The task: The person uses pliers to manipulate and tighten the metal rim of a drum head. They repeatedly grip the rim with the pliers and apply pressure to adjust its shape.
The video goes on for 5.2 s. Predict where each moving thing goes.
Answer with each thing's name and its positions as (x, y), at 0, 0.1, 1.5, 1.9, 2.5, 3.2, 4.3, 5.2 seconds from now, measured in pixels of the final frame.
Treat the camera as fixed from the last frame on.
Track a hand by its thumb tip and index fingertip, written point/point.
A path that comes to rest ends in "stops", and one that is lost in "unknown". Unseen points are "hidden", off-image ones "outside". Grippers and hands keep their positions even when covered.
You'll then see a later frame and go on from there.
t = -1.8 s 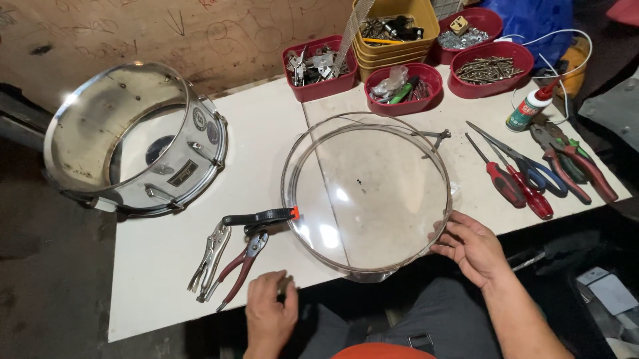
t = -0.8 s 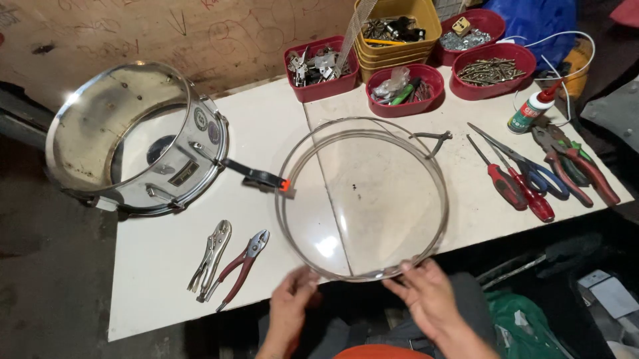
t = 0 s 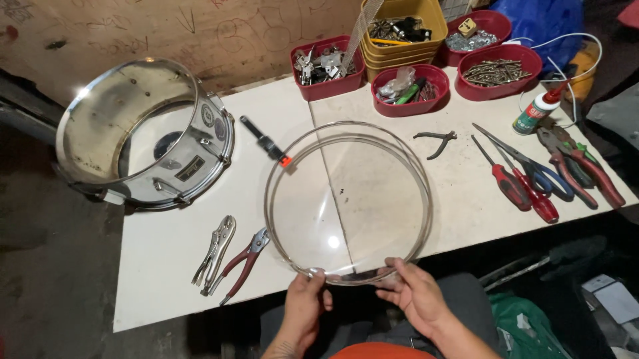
clear drum head with metal rim and spring clamp: (348, 202) (351, 203) (351, 190) (352, 190) (353, 193) (352, 194) (345, 197) (347, 199)
left hand: (322, 271)/(323, 276) (317, 268)/(319, 272) (348, 278)/(346, 275) (348, 271)/(344, 265) (344, 266)/(343, 269) (322, 265)/(321, 266) (343, 273)/(345, 277) (345, 275)/(348, 283)
right hand: (398, 262)/(386, 262) (399, 260)/(387, 261) (376, 260)/(376, 260) (375, 260)/(375, 261) (365, 277)/(359, 277) (392, 257)/(391, 267) (369, 265)/(370, 269) (352, 278)/(350, 293)

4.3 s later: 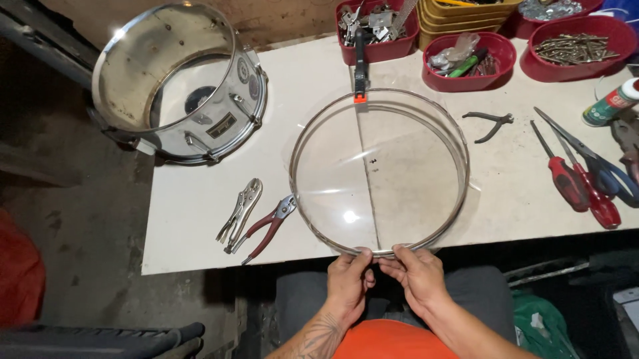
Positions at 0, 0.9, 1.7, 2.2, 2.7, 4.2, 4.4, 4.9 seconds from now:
clear drum head with metal rim and spring clamp: (379, 173) (382, 175) (392, 172) (395, 171) (405, 170) (386, 173) stops
left hand: (368, 250)/(369, 255) (370, 252)/(372, 261) (377, 249)/(381, 267) (384, 248)/(383, 267) (352, 249)/(354, 244) (374, 251)/(375, 262) (374, 251)/(375, 261) (374, 245)/(375, 267)
right hand: (395, 246)/(395, 250) (376, 257)/(373, 271) (391, 250)/(398, 266) (397, 249)/(404, 264) (419, 248)/(426, 260) (396, 249)/(395, 258) (397, 247)/(392, 266) (393, 252)/(391, 265)

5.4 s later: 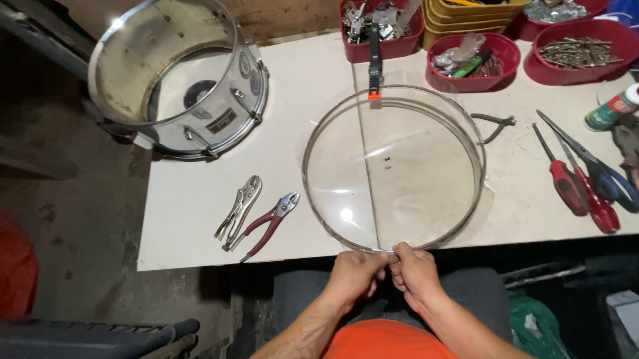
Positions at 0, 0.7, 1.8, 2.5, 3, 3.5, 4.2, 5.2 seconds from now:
silver locking pliers: (240, 210) (240, 207) (211, 217) (365, 297) (364, 290) (381, 296) (383, 288) (379, 290)
left hand: (390, 255)/(387, 271) (235, 234)/(220, 207) (244, 254)/(217, 213) (345, 324)/(373, 264) (361, 335)/(379, 286) (383, 332)/(391, 267) (382, 318)/(399, 280) (384, 306)/(386, 297)

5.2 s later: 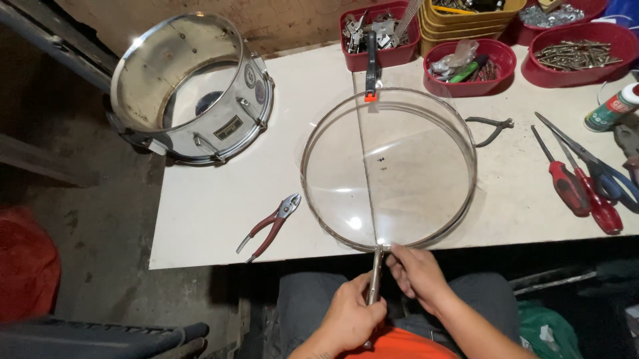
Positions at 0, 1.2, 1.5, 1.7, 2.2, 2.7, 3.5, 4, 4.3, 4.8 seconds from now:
clear drum head with metal rim and spring clamp: (388, 169) (381, 168) (383, 168) (381, 170) stops
silver locking pliers: (374, 286) (361, 289) (359, 291) (353, 293) (352, 293) (348, 293) (351, 294) (350, 293) (358, 291) (356, 298)
left hand: (380, 303)/(382, 295) (371, 286)/(357, 293) (370, 291)/(353, 295) (362, 293)/(352, 297) (362, 296)/(354, 299) (358, 295)/(350, 299) (363, 305)/(354, 309) (348, 322)/(344, 320) (357, 326)/(355, 322) (352, 352)/(366, 313)
right hand: (393, 244)/(390, 265) (404, 276)/(403, 277) (395, 251)/(390, 266) (388, 249)/(383, 266) (382, 247)/(381, 265) (377, 247)/(377, 260) (378, 244)/(384, 262) stops

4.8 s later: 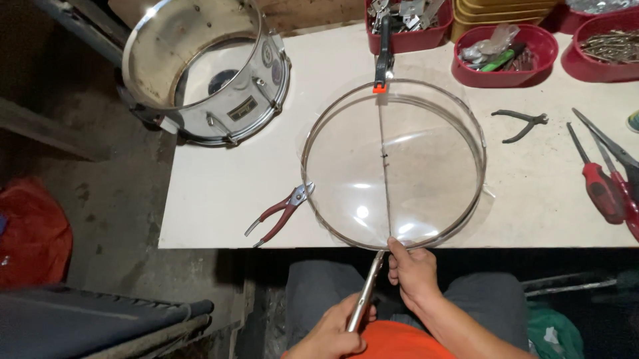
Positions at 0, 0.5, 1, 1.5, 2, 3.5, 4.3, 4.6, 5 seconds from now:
red-handled slip-joint pliers: (289, 204) (289, 204) (289, 204) (289, 204) (289, 204) (341, 275) (340, 268) (343, 265) (345, 264)
silver locking pliers: (365, 292) (376, 291) (378, 292) (377, 290) (378, 281) (374, 276) stops
left hand: (359, 346)/(374, 308) (375, 333)/(384, 315) (387, 327)/(389, 317) (380, 321)/(386, 314) (384, 303)/(374, 310) (334, 308)/(351, 288) (333, 293)/(351, 270) (337, 286)/(351, 279) (339, 283)/(348, 286)
right hand: (390, 238)/(394, 255) (390, 238)/(391, 255) (389, 238)/(392, 260) (392, 239)/(392, 260) (392, 351)/(360, 342) (382, 322)/(366, 327) (370, 330)/(353, 333) (366, 334)/(355, 332) (368, 331)/(357, 331)

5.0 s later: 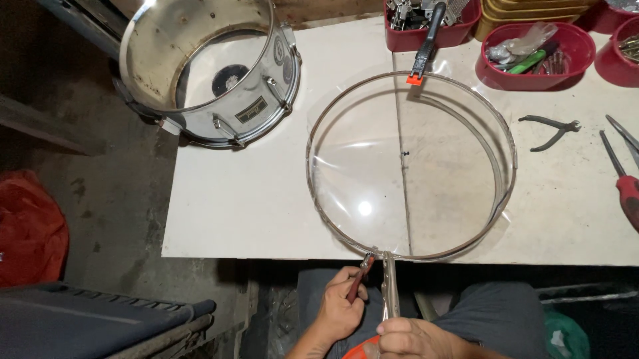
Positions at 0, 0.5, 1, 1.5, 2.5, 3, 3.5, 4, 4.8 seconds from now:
red-handled slip-joint pliers: (360, 277) (361, 275) (362, 275) (351, 284) (359, 284) (307, 253) (294, 220) stops
silver locking pliers: (390, 294) (390, 293) (390, 290) (385, 290) (385, 291) (384, 288) (384, 294) (387, 300) (248, 244)
left hand: (355, 297)/(364, 301) (357, 292)/(361, 300) (353, 300)/(363, 301) (341, 323)/(355, 312) (351, 316)/(356, 322) (305, 287)/(303, 278) (336, 271)/(336, 266) (389, 317)/(385, 303) (249, 237)/(251, 256)
right hand: (388, 352)/(377, 351) (390, 358)/(381, 354) (380, 340)/(365, 343) (363, 336)/(377, 348) (367, 339)/(374, 340) (356, 331)/(375, 346) (367, 348)/(357, 345) outside/(400, 334) (417, 255)/(405, 266)

